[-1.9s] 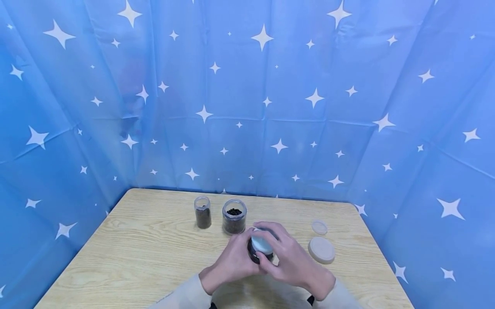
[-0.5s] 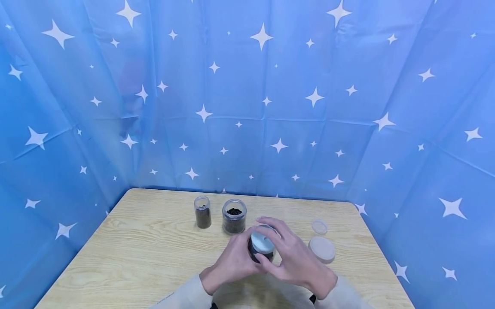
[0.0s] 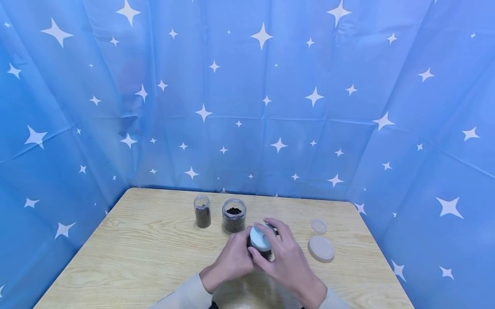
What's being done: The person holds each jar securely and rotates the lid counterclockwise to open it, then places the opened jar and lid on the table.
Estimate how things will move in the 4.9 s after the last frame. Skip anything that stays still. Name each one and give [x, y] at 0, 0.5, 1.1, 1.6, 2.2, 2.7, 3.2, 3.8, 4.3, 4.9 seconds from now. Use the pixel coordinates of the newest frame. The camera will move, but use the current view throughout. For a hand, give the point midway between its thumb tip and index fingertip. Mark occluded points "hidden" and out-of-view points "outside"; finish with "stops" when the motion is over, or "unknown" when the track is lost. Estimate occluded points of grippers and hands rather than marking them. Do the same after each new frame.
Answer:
light blue lid: [262, 238] [262, 237] [262, 237] [264, 238] [264, 241] [264, 242] [265, 243] [266, 240] [272, 234] [283, 225]
right hand: [259, 236] [259, 236] [260, 237] [261, 239] [262, 244] [264, 250] [264, 250] [266, 246] [272, 239] [283, 226]

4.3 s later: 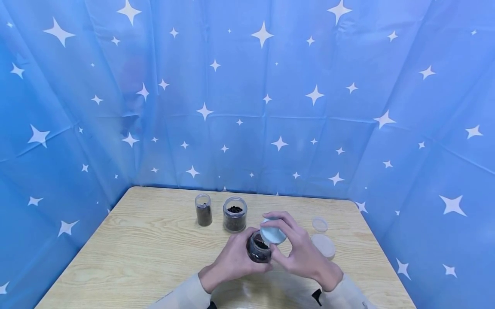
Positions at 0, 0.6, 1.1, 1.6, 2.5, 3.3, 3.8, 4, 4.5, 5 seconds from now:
round glass jar of dark beans: [260, 247] [259, 246] [259, 245] [257, 244] [254, 242] [241, 237] [223, 235] [218, 234] [214, 232] [213, 232]
light blue lid: [273, 232] [284, 223] [291, 220] [297, 222] [300, 228] stops
left hand: [274, 251] [274, 251] [274, 250] [271, 248] [268, 246] [255, 241] [235, 239] [229, 238] [224, 235] [223, 235]
right hand: [273, 237] [284, 224] [291, 219] [296, 220] [299, 228] [300, 223] [305, 221] [307, 221] [308, 221] [311, 223]

